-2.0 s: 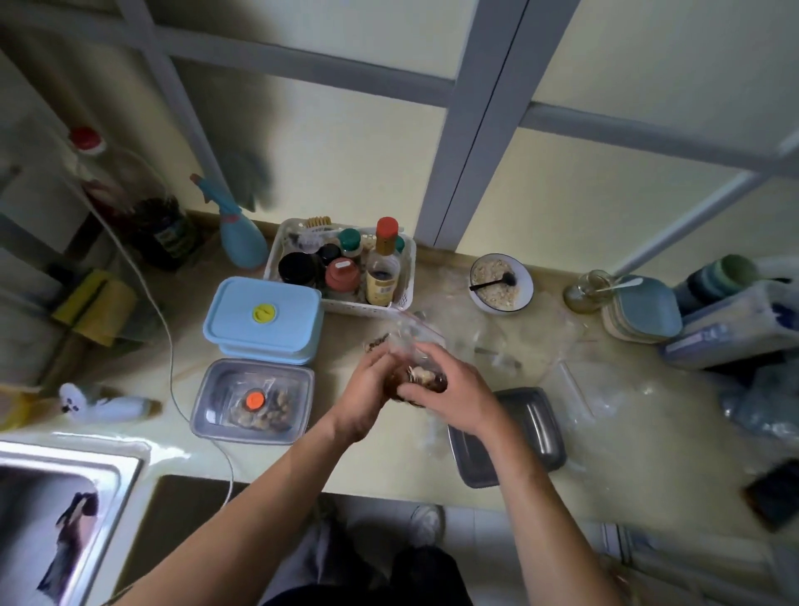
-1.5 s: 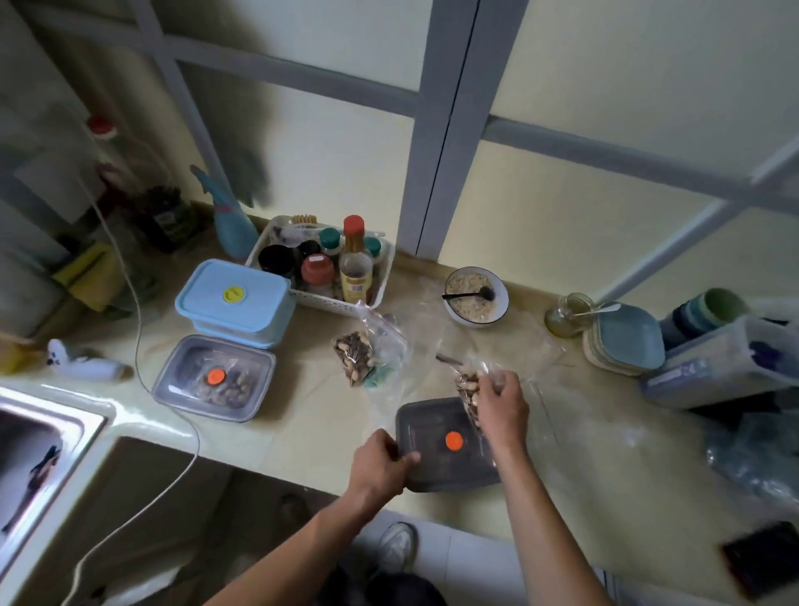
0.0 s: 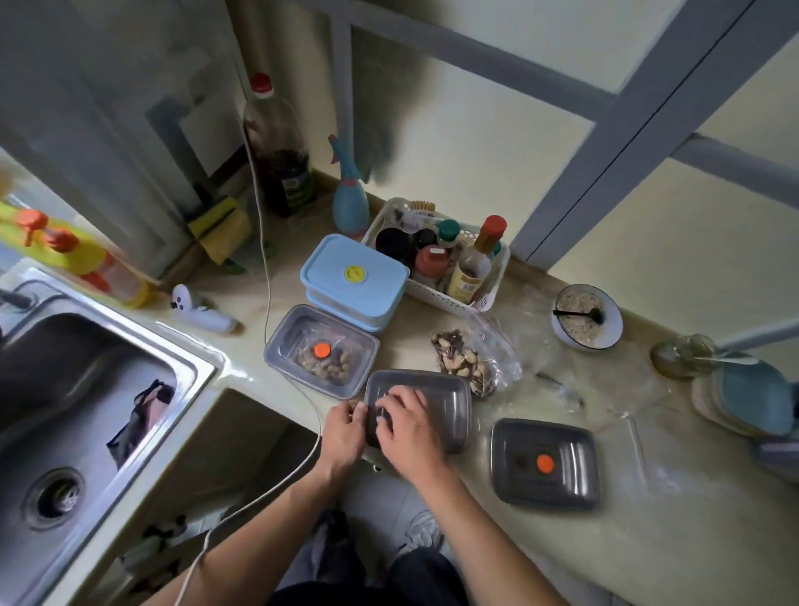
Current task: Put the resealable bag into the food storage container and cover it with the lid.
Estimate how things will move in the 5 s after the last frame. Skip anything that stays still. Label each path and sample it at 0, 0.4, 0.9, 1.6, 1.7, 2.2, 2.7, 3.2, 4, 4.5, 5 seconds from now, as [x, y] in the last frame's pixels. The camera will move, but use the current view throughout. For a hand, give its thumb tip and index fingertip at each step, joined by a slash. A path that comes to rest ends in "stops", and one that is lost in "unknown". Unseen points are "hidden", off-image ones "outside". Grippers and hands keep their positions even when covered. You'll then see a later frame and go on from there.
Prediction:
small resealable bag of dried food: [472, 371] [472, 371] [472, 371] [472, 371] [472, 371] [472, 371] [473, 366] [456, 396] [435, 420] [435, 420] hidden
clear lid with orange valve: [419, 409] [417, 410] [412, 410] [424, 412] [424, 413] [426, 412] [422, 415] [375, 388] [403, 408] [421, 407] [422, 408]
left hand: [358, 406]/[366, 424] [360, 446]/[372, 421] [367, 450]/[356, 416] [413, 460]/[423, 365] [412, 461]/[425, 369] [414, 454]/[426, 362] [417, 467]/[421, 376] [408, 425]/[350, 342] [408, 453]/[405, 356] [421, 451]/[428, 361] [431, 455]/[424, 368]
right hand: [384, 417]/[381, 409] [367, 451]/[372, 421] [401, 416]/[413, 399] [432, 402]/[470, 378] [431, 401]/[472, 376] [434, 404]/[474, 383] [489, 373]/[504, 371] [463, 379]/[470, 376] [477, 379]/[463, 376] [464, 399]/[468, 391] [428, 393]/[456, 378]

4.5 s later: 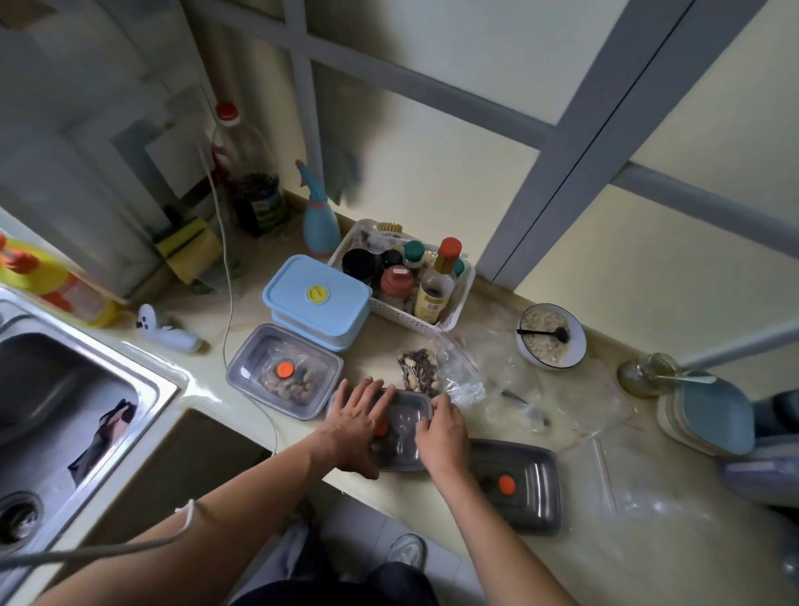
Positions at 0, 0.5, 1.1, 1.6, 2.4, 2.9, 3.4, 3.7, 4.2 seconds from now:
small resealable bag of dried food: [396, 439] hidden hidden hidden [283, 369] [269, 358] stops
stainless steel food container: [385, 431] [385, 431] [385, 431] [385, 431] [269, 368] [264, 362] stops
clear lid with orange valve: [381, 426] [382, 425] [380, 423] [382, 425] [260, 361] stops
stainless steel food container: [507, 486] [507, 486] [507, 486] [507, 486] [507, 486] [505, 485] [487, 480] [435, 470] [373, 455]
clear lid with orange valve: [506, 484] [506, 484] [506, 484] [506, 484] [506, 484] [506, 482] [488, 474] [430, 462] [371, 446]
left hand: [380, 471]/[389, 379] [389, 476]/[386, 387] [373, 476]/[387, 385] [355, 473]/[394, 389] [246, 401]/[285, 345] [270, 416]/[294, 382] [442, 510]/[453, 447] [409, 464]/[394, 431] [370, 479]/[383, 410]
right hand: [426, 418]/[430, 409] [389, 412]/[420, 396] [391, 415]/[422, 400] [400, 412]/[430, 388] [301, 367]/[338, 348] [448, 425]/[459, 412] [494, 461]/[538, 461] [459, 471]/[486, 448] [407, 458]/[431, 432]

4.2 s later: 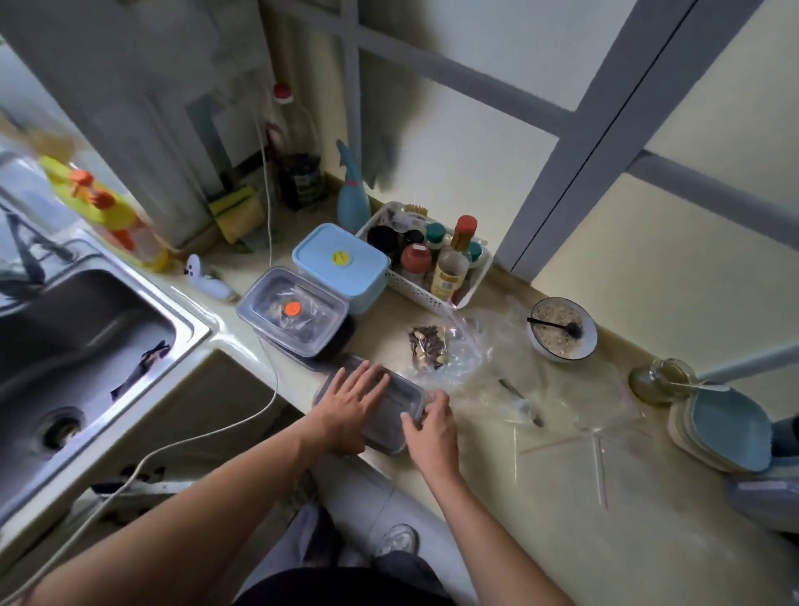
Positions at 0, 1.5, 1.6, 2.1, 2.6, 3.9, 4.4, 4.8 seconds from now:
resealable bag of dried mushroom slices: [429, 347] [429, 342] [434, 342] [422, 341] [391, 378] [382, 420] stops
clear lid with orange valve: [371, 404] [372, 382] [373, 366] [304, 314] [305, 318] [371, 401] [367, 405] [366, 407]
left hand: [365, 432]/[386, 369] [368, 429]/[373, 340] [381, 409]/[369, 328] [339, 337]/[279, 287] [342, 346]/[284, 291] [358, 441]/[384, 360] [356, 441]/[383, 360] [351, 449]/[376, 368]
right hand: [403, 417]/[430, 399] [467, 351]/[474, 345] [464, 348]/[471, 339] [449, 331]/[450, 337] [411, 340]/[405, 343] [413, 403]/[420, 397] [415, 378]/[410, 383] [417, 393]/[419, 386]

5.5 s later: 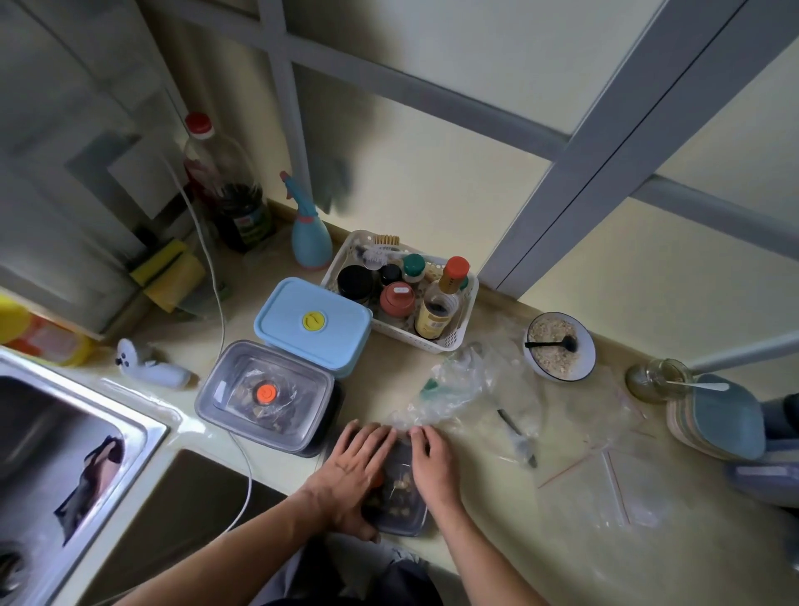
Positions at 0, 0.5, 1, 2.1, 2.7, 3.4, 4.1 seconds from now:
small resealable bag of dried food: [265, 396] [265, 396] [265, 396] [265, 396] [265, 396] [281, 399] [295, 438]
stainless steel food container: [266, 400] [266, 400] [266, 400] [266, 400] [266, 400] [271, 402] [291, 443]
clear lid with orange valve: [266, 392] [266, 392] [266, 392] [266, 392] [266, 392] [269, 396] [285, 438]
stainless steel food container: [378, 484] [378, 484] [378, 484] [378, 484] [391, 494] stops
clear lid with orange valve: [377, 479] [384, 493] [388, 491] [387, 486] [389, 486] [397, 489] [397, 489]
lidded steel container of nuts: [303, 447] [303, 447] [303, 447] [303, 447] [303, 447] [278, 430] [290, 485]
left hand: [378, 546]/[377, 440] [393, 565]/[394, 452] [402, 553]/[392, 455] [396, 553]/[394, 445] [395, 515]/[355, 447] [240, 360]/[237, 380] [234, 399]/[231, 419]
right hand: [416, 430]/[409, 442] [433, 441]/[424, 455] [430, 446]/[426, 460] [421, 451]/[421, 471] [440, 478]/[452, 488] [315, 390]/[338, 399] [345, 423]/[362, 434]

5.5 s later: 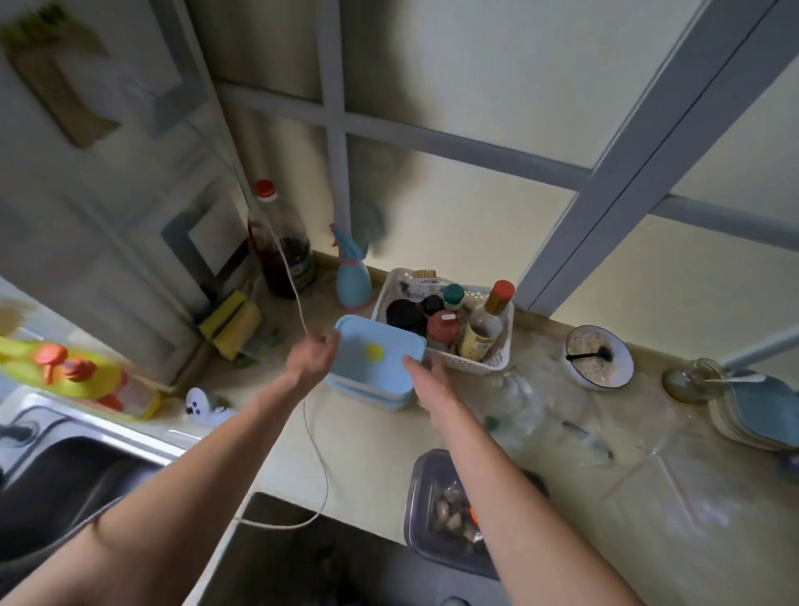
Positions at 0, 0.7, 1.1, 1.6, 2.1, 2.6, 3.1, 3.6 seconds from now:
stainless steel food container: [464, 516] [464, 516] [464, 516] [464, 516] [469, 534] [465, 523] [410, 421] [404, 399]
clear lid with orange valve: [473, 512] [473, 512] [473, 512] [473, 512] [474, 533] [470, 522] [412, 415] [404, 390]
stainless steel food container: [532, 487] [532, 487] [532, 487] [532, 487] [476, 573] [474, 557] [409, 438] [401, 408]
lidded steel container of nuts: hidden hidden [479, 572] [479, 572] [488, 577] [484, 559] [414, 431] [401, 395]
stack of light blue lidded boxes: [375, 356] [381, 349] [448, 390] [506, 486] [480, 461] [483, 454] [426, 350] [424, 334]
left hand: [340, 329]/[332, 347] [341, 331]/[336, 349] [392, 380]/[385, 399] [459, 476]/[444, 488] [428, 476]/[434, 489] [455, 489]/[455, 495] [390, 359]/[389, 377] [384, 324]/[396, 334]
right hand: [402, 357]/[415, 361] [409, 359]/[411, 359] [501, 411]/[497, 411] [572, 516]/[557, 501] [558, 472]/[511, 495] [540, 466]/[496, 477] [475, 366]/[441, 374] [455, 343]/[434, 343]

